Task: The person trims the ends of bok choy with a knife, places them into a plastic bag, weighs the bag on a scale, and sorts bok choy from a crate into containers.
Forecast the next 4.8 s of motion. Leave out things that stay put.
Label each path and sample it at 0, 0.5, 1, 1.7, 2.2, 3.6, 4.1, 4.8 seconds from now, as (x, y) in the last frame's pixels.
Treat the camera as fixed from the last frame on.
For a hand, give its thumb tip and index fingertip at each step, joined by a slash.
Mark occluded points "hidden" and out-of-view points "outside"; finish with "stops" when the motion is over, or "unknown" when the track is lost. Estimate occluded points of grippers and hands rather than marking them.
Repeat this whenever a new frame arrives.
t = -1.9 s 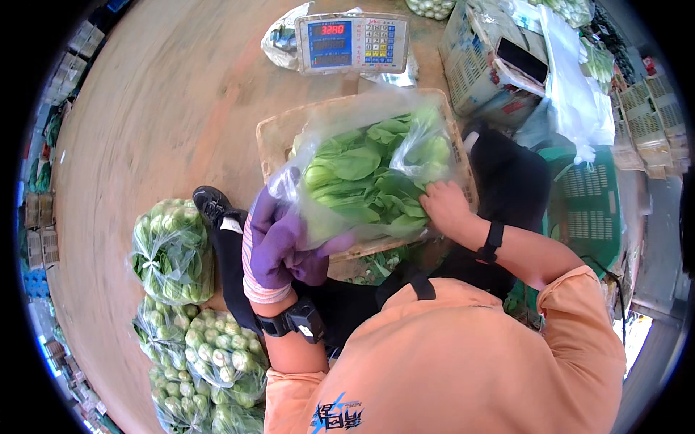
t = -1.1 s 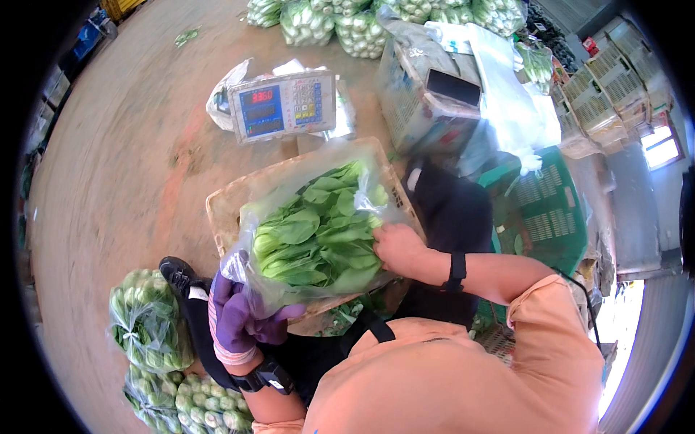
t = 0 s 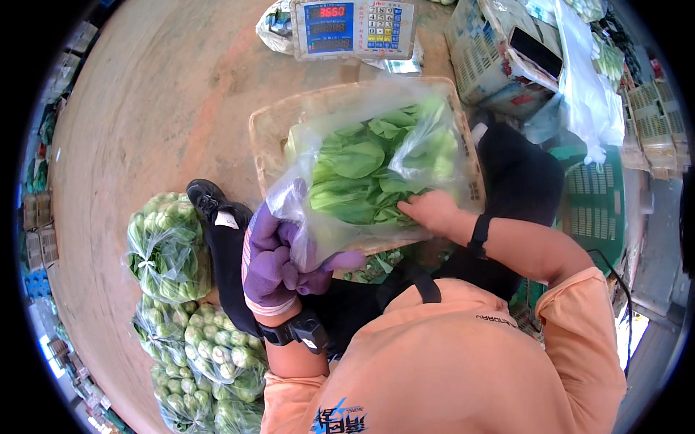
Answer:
clear plastic bag of bok choy: (375, 168) (378, 173) (377, 171) (375, 172) (376, 171) (373, 174) (376, 181) (415, 170)
left hand: (289, 244)/(292, 185) (284, 241)/(286, 181) (287, 238)/(286, 180) (286, 238)/(288, 182) (288, 237)/(289, 182) (285, 237)/(288, 188) (288, 246)/(285, 193) (407, 410)/(492, 339)
right hand: (420, 217)/(407, 208) (460, 159)/(461, 141) (422, 158)/(424, 152) (426, 166)/(431, 151) (412, 172)/(421, 177) (420, 172)/(421, 164) (426, 285)/(406, 264) (538, 309)/(534, 298)

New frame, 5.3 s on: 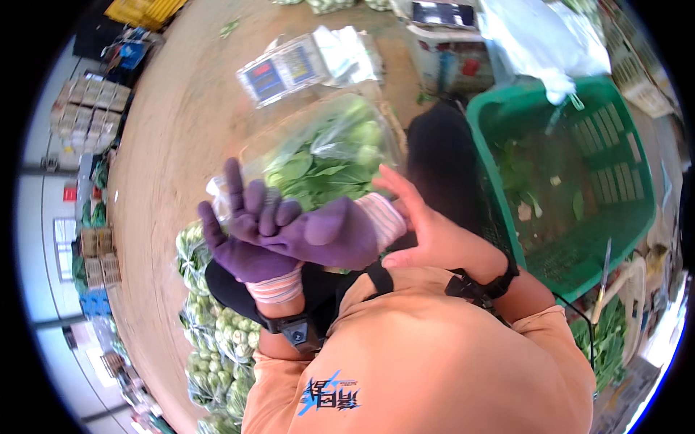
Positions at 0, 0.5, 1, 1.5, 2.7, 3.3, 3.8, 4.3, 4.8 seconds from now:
knife with wooden handle: (603, 284) (603, 284) (603, 284) (603, 284) (603, 284) (603, 284) (614, 272) (518, 21) outside
left hand: (202, 207)/(235, 153) (291, 331)/(288, 302) (235, 292)/(241, 276) (286, 252)/(285, 258) (326, 276)/(329, 265) (341, 274)/(347, 265) (303, 260)/(314, 262) (206, 278)/(207, 269) (237, 248)/(228, 247)
right hand: (386, 264)/(383, 170) (277, 298)/(269, 264) (239, 281)/(221, 257) (290, 216)/(291, 210) (211, 132)/(160, 157) (369, 182)/(360, 131) (605, 289)/(610, 288) (516, 44)/(521, 43) outside

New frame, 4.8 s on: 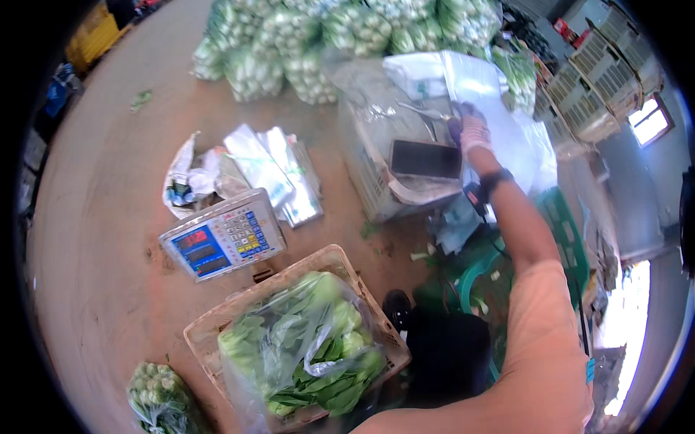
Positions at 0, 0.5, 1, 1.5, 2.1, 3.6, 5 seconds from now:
green plastic crate: (527, 271) (514, 289) (556, 279) (567, 257) (601, 234) (631, 381) (680, 226)
left hand: outside outside outside outside (476, 192)/(461, 204) unknown
right hand: (452, 122)/(454, 108) (465, 365)/(469, 363) (613, 278)/(611, 281) (622, 249)/(616, 248) (626, 226)/(622, 231) outside unknown

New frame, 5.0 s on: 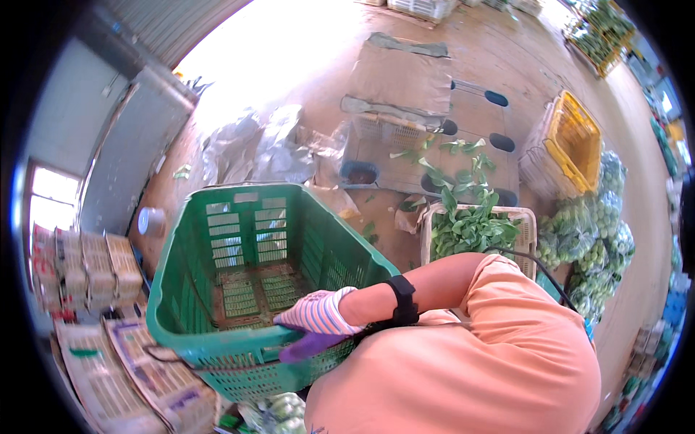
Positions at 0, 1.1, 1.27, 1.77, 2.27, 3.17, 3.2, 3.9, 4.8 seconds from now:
green plastic crate: (266, 282) (453, 2) outside (528, 36) (589, 72) (595, 137) (594, 138) (588, 139) (587, 153)
right hand: (289, 361)/(293, 337) outside/(466, 6) outside/(494, 3) (539, 3)/(535, 8) (590, 24)/(585, 29) (607, 112)/(607, 116) (607, 113)/(607, 117) (557, 175)/(552, 183) (565, 100)/(563, 105)

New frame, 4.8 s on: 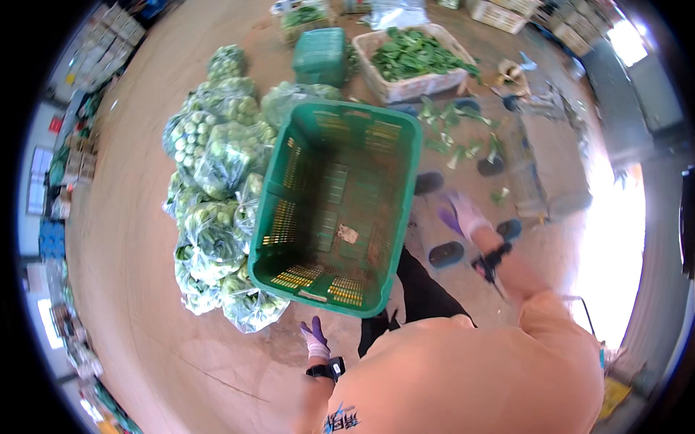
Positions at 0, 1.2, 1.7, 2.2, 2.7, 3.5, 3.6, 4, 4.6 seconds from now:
small bok choy leaf: hidden (502, 196) (502, 196) (502, 196) (502, 196) (494, 185) (494, 158) (469, 141) hidden
long bok choy leaf: (494, 146) (494, 146) (494, 146) (494, 146) (494, 146) (494, 146) (497, 144) (473, 128) hidden
bunch of loose bok choy leaves: (437, 117) (437, 117) (437, 117) (437, 117) (437, 117) (437, 117) (438, 116) (445, 120) (436, 59)
left hand: (314, 320)/(301, 322) (427, 219)/(416, 221) (343, 31)/(327, 24) (461, 95)/(449, 94) (467, 143)/(461, 152) (420, 115)/(406, 101) (430, 117)/(414, 106) (446, 133)/(436, 118) (427, 73)/(425, 59)
right hand: (442, 212)/(444, 196) (546, 251)/(543, 252) (559, 185)/(549, 190) (510, 193)/(507, 201) (535, 229)/(530, 238) (498, 187)/(499, 188) (492, 162)/(496, 162) (466, 144)/(468, 144) (464, 114)/(470, 110)

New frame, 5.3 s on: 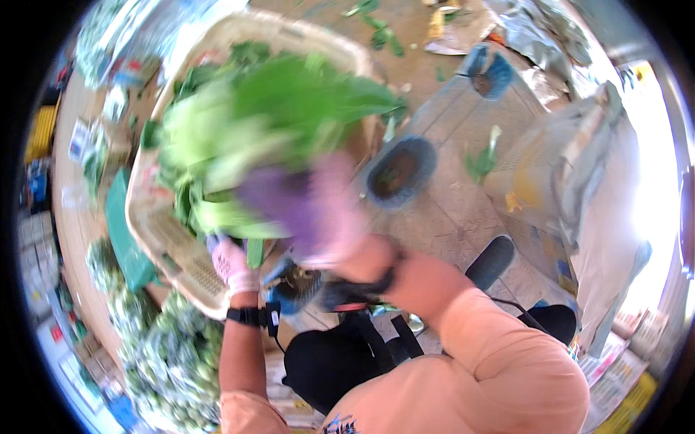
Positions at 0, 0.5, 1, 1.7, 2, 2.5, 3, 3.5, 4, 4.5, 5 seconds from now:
bunch of loose bok choy leaves: (212, 217) (216, 198) (209, 200) (209, 200) (209, 200) (209, 200) hidden hidden hidden hidden hidden
large bok choy leaves: (266, 125) (252, 124) hidden hidden hidden hidden hidden hidden hidden hidden hidden
white-stemmed bok choy leaf: (483, 158) (487, 154) (407, 243) hidden hidden hidden hidden hidden hidden hidden hidden
handful of bok choy scraps: (401, 291) (401, 291) (396, 284) (289, 200) (219, 140) (219, 140) hidden hidden hidden hidden hidden
crate covered with brown paper: (576, 206) (576, 206) (576, 206) (576, 206) (576, 206) (576, 206) (576, 206) (585, 207) (548, 218) (530, 229) (581, 227)
left hand: (245, 230)/(220, 216) (244, 220)/(216, 210) (240, 217)/(213, 205) (240, 218)/(214, 211) (247, 222)/(222, 214) (254, 221)/(220, 212) (241, 226)/(219, 217) (247, 252)/(225, 238) (430, 378)/(395, 342) (546, 255)/(535, 236) (551, 228)/(542, 223)
right hand: (276, 182)/(267, 143) (473, 152)/(488, 140) (394, 279)/(386, 256) (335, 194)/(322, 155) (276, 220)/(263, 190) (386, 264)/(382, 257) (363, 282)/(336, 231) (566, 289)/(575, 263) (591, 293)/(586, 303) (594, 332)/(583, 333) (570, 300)/(563, 291)

